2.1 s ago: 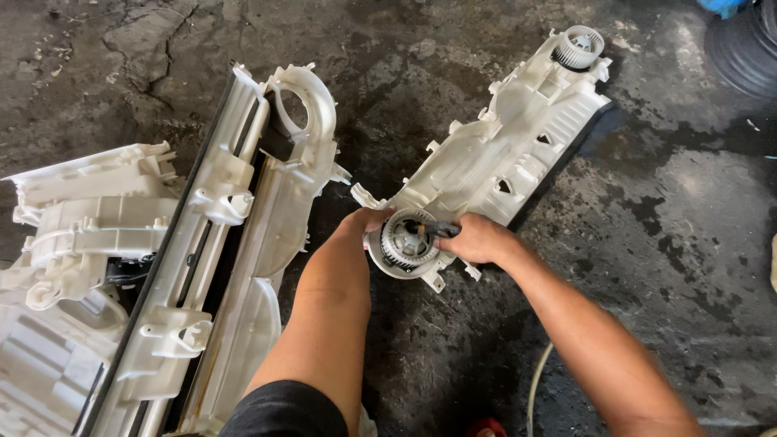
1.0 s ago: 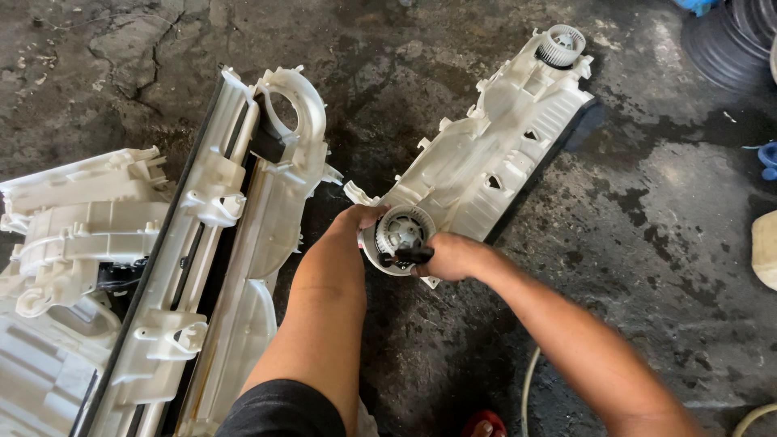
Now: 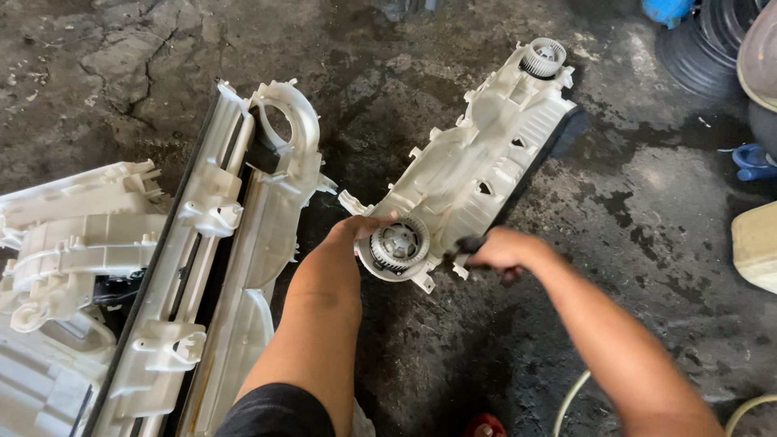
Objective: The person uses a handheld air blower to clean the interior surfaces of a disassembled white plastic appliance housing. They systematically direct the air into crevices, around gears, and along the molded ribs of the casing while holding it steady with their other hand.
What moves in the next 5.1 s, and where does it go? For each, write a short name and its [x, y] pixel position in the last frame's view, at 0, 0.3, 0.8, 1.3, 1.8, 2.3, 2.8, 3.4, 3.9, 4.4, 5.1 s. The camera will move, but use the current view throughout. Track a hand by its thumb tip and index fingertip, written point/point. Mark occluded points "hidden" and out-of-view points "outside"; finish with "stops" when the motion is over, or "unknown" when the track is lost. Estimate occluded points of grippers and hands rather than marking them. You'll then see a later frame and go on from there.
long white plastic housing with two fan wheels: [466, 161] [467, 162] [468, 161] [462, 155] [446, 156] [443, 206] stops
black air blow gun with hose: [471, 245] [487, 228] [493, 240] [502, 209] [445, 173] [432, 192] [450, 200] [460, 225] [471, 224] [491, 229] [470, 240]
left hand: [406, 212]/[394, 235] [406, 228]/[391, 234] [404, 228]/[388, 239] [400, 211]/[372, 214] [360, 210]/[336, 197] [361, 303]/[342, 301] [370, 261]/[355, 248] [419, 231]/[419, 227] [428, 208]/[430, 218] [442, 220]/[438, 236] [426, 219]/[427, 242]
right hand: [470, 259]/[481, 260] [481, 241]/[500, 246] [488, 248]/[505, 257] [487, 225]/[499, 236] [433, 194]/[449, 203] [426, 207]/[444, 213] [442, 215]/[462, 224] [451, 241]/[464, 247] [462, 237]/[482, 249] [484, 242]/[504, 254] [465, 257]/[478, 266]

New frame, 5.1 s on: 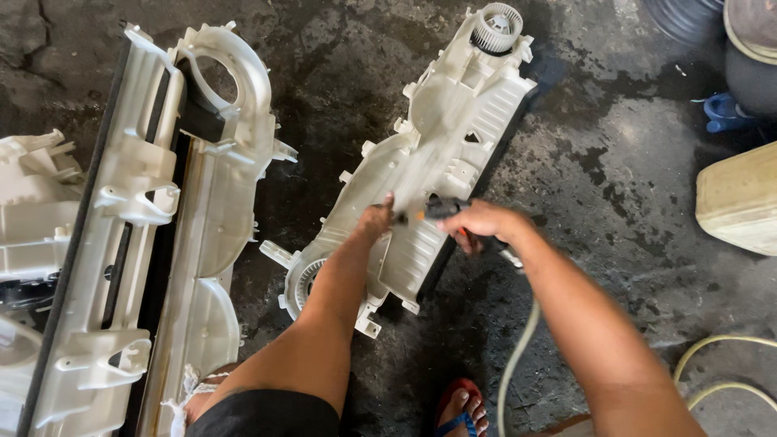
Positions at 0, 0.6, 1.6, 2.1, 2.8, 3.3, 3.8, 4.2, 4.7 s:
long white plastic housing with two fan wheels: [419, 170] [419, 170] [416, 173] [415, 172] [422, 176] [319, 150] [253, 208] [264, 220] [277, 235]
black air blow gun with hose: [444, 209] [441, 215] [438, 168] [480, 162] [479, 161] [490, 145] [423, 144] [397, 164] [388, 154]
left hand: [398, 186]/[399, 209] [406, 237]/[388, 225] [365, 200]/[351, 185] [373, 172]/[355, 153] [371, 174]/[371, 171] [269, 124]/[272, 123] [168, 146]/[169, 138] [185, 183]/[191, 164] [210, 222]/[209, 196]
right hand: [440, 227]/[454, 235] [437, 231]/[457, 236] [431, 181]/[445, 192] [469, 174]/[481, 181] [464, 176]/[479, 191] [473, 161]/[491, 171] [410, 157]/[430, 165] [391, 181]/[406, 179] [380, 167]/[396, 167]

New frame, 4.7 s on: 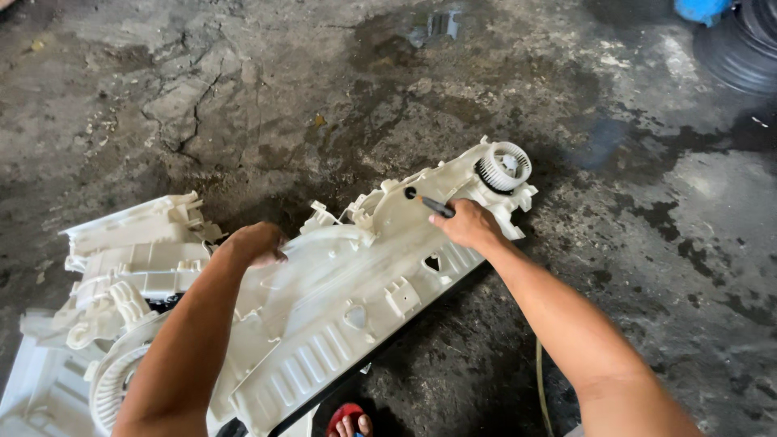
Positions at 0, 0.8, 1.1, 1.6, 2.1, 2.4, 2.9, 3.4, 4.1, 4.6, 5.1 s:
long white plastic housing with two fan wheels: [340, 277] [361, 271] [361, 271] [366, 270] [373, 262] [383, 251] [388, 250] [387, 249] [387, 251] [393, 245] [406, 232]
black air blow gun with hose: [438, 208] [463, 195] [472, 199] [458, 213] [443, 228] [488, 211] [501, 223] [487, 240] [441, 265] [482, 259] [484, 257]
left hand: [287, 263]/[289, 242] [296, 266]/[296, 245] [296, 267]/[296, 245] [298, 267]/[298, 242] [311, 261]/[312, 235] [324, 245]/[319, 234] [334, 237]/[330, 227] [352, 223]/[355, 211] [420, 309]/[427, 275] [442, 338]/[431, 287] [438, 316]/[435, 270]
right hand: [431, 218]/[446, 219] [457, 205]/[473, 210] [462, 212]/[481, 219] [448, 229]/[461, 234] [440, 241]/[458, 246] [483, 225]/[496, 232] [496, 236]/[513, 245] [485, 257]/[507, 264] [445, 287]/[465, 288] [485, 276]/[507, 277] [490, 276]/[515, 278]

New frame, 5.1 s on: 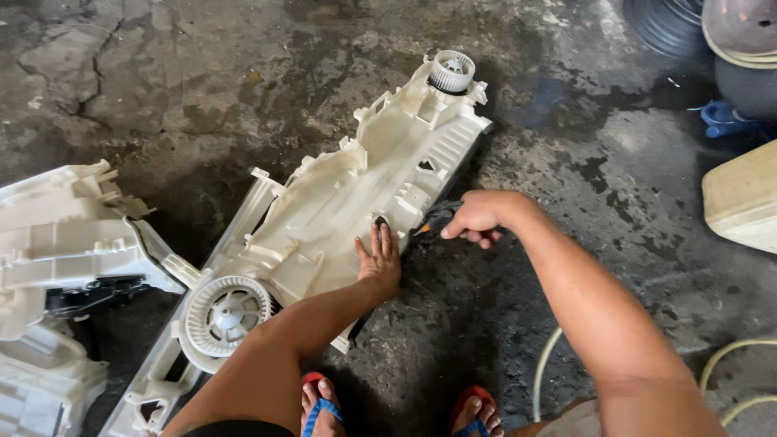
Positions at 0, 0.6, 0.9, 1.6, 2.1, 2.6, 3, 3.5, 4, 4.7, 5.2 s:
black air blow gun with hose: [439, 217] [404, 322] [398, 327] [424, 273] [443, 237] [461, 215] [472, 201] [481, 184] [499, 165] [485, 165] [460, 177]
left hand: [396, 279]/[391, 234] [347, 367]/[379, 329] [344, 353]/[377, 313] [331, 349]/[376, 316] [327, 353]/[376, 319] [326, 361]/[375, 322] [325, 365]/[374, 325] [327, 364]/[373, 327] [323, 368]/[370, 328] [327, 366]/[370, 327] [337, 360]/[373, 329]
right hand: [446, 235]/[469, 235] [411, 341]/[426, 327] [400, 350]/[419, 336] [424, 291]/[443, 289] [442, 252]/[465, 260] [457, 224]/[479, 227] [465, 209]/[481, 224] [474, 191]/[488, 207] [491, 173]/[503, 181] [479, 170]/[492, 175] [454, 184]/[468, 194]

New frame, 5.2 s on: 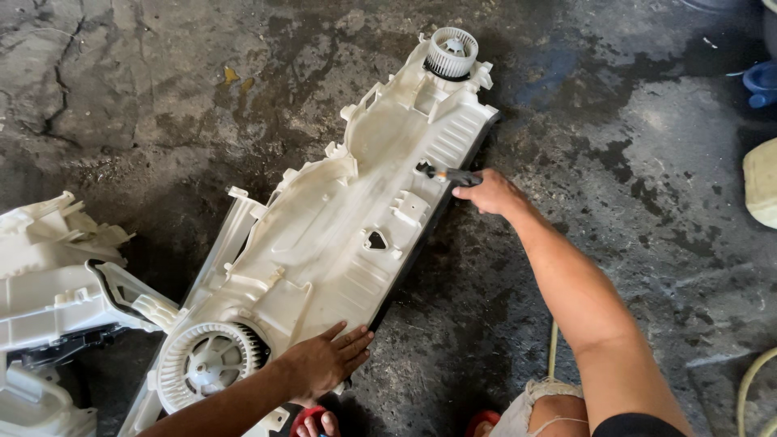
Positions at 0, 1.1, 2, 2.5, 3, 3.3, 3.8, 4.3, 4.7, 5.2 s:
black air blow gun with hose: [463, 178] [490, 184] [483, 202] [484, 183] [444, 212] [431, 241] [453, 259] [427, 331] [413, 357] [438, 301]
left hand: [338, 388]/[374, 352] [330, 390]/[371, 352] [327, 385]/[366, 351] [327, 387]/[364, 352] [333, 386]/[369, 351] [323, 390]/[366, 351] [322, 383]/[367, 349] [318, 380]/[367, 349] [334, 383]/[366, 354] [333, 387]/[363, 364]
right hand: [457, 187]/[472, 197] [482, 194]/[499, 204] [471, 214]/[487, 225] [469, 193]/[482, 211] [433, 225]/[444, 229] [424, 263]/[444, 269] [450, 275]/[475, 278] [431, 358]/[444, 344] [416, 382]/[432, 367] [437, 324]/[453, 316]

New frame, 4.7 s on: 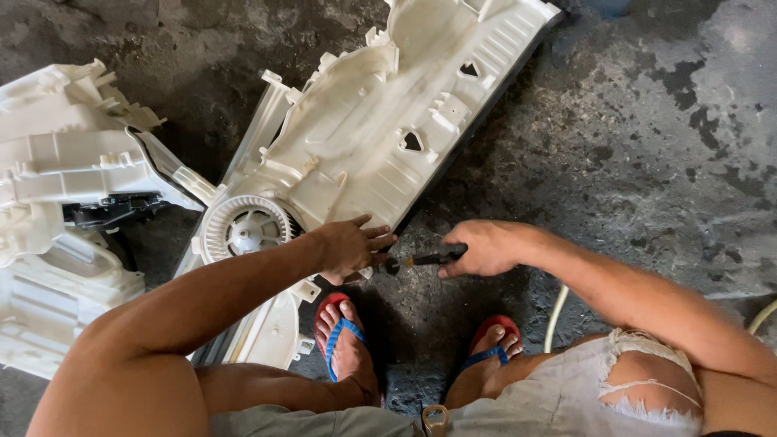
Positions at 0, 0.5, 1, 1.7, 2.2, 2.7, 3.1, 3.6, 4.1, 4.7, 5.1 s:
black air blow gun with hose: [439, 255] [468, 209] [482, 186] [496, 160] [507, 144] [516, 133] [527, 121] [541, 111] [545, 93] [564, 71] [526, 95]
left hand: [358, 277]/[390, 256] [357, 281]/[386, 264] [357, 282]/[384, 266] [356, 287]/[383, 266] [353, 286]/[383, 265] [350, 284]/[383, 265] [350, 287]/[382, 265] [347, 288]/[379, 266] stops
right hand: [441, 276]/[457, 267] [465, 229]/[481, 225] [478, 204]/[502, 207] [490, 173]/[512, 180] [501, 158]/[524, 169] [508, 147]/[528, 160] [515, 134]/[536, 153] [529, 120]/[548, 143] [532, 99]/[552, 114] [551, 77]/[561, 97] [516, 108]/[533, 121]

